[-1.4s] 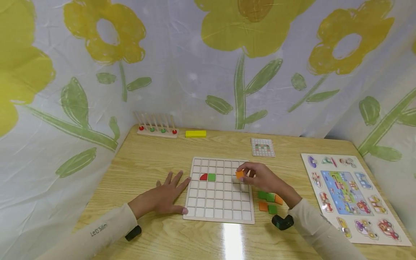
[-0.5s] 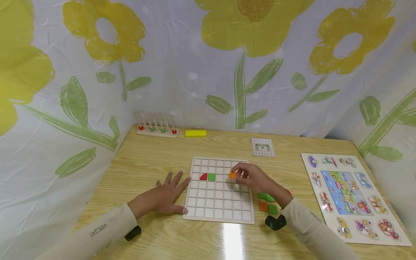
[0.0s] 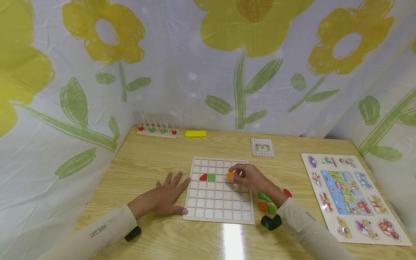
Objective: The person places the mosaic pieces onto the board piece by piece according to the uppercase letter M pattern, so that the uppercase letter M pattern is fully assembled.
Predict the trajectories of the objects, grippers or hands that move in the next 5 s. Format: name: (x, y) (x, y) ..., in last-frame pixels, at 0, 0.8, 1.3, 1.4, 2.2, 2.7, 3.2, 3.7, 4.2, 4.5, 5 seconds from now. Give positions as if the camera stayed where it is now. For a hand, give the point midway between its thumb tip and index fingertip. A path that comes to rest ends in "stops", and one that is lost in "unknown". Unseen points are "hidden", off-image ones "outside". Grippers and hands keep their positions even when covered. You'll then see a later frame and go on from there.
orange square tile: (230, 176) (225, 176) (222, 177) stops
right hand: (225, 176) (221, 176) (218, 176) (217, 176) (215, 178) (215, 178) (215, 178) (225, 169) (241, 172) (249, 178) (258, 184)

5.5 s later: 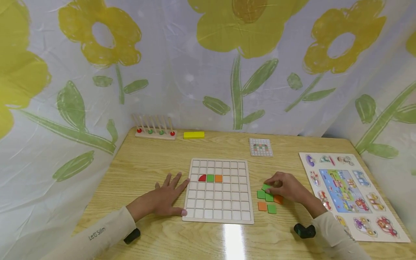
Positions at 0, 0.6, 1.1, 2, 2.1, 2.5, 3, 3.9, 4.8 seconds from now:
green square tile: (265, 187) (266, 187) (265, 185) (261, 183) (261, 183) (258, 183) (253, 181) (245, 181) (238, 178)
right hand: (259, 186) (259, 187) (257, 183) (253, 182) (252, 182) (250, 182) (246, 180) (239, 179) (232, 177)

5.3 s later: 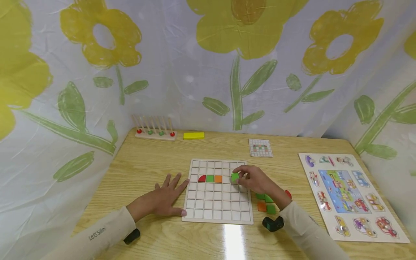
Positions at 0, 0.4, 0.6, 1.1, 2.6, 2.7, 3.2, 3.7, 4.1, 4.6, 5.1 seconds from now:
green square tile: (235, 177) (233, 176) (231, 177) (228, 178) stops
right hand: (229, 176) (227, 176) (225, 176) (222, 178) (220, 179) (221, 179) (221, 179) (221, 179) (221, 179) (226, 176) (245, 177)

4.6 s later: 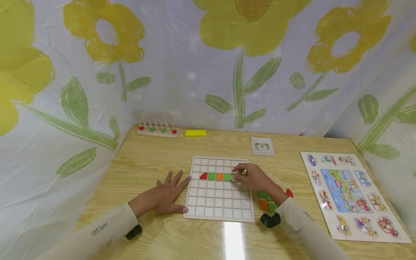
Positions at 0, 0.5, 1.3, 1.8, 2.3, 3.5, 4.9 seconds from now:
red quarter-circle tile: (289, 193) hidden hidden (288, 192) (289, 191) (289, 190) (280, 184)
right hand: (228, 174) (247, 175) (274, 184) (280, 191) (279, 191) (277, 190) (270, 183)

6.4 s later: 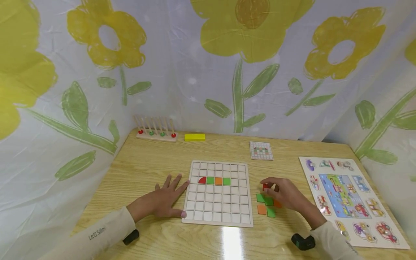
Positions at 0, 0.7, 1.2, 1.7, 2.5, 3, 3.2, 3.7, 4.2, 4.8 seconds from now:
red quarter-circle tile: (266, 186) (258, 184) (252, 183) (246, 181) (238, 180) (236, 181) stops
right hand: (257, 186) (249, 184) (244, 181) (238, 180) (231, 179) (229, 180) stops

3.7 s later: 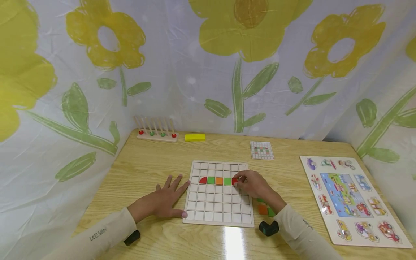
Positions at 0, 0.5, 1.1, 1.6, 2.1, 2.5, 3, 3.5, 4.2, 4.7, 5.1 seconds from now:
right hand: (229, 181) (230, 182) (231, 183) (232, 181) (238, 177) (248, 178) (256, 186) (254, 194) (252, 195) stops

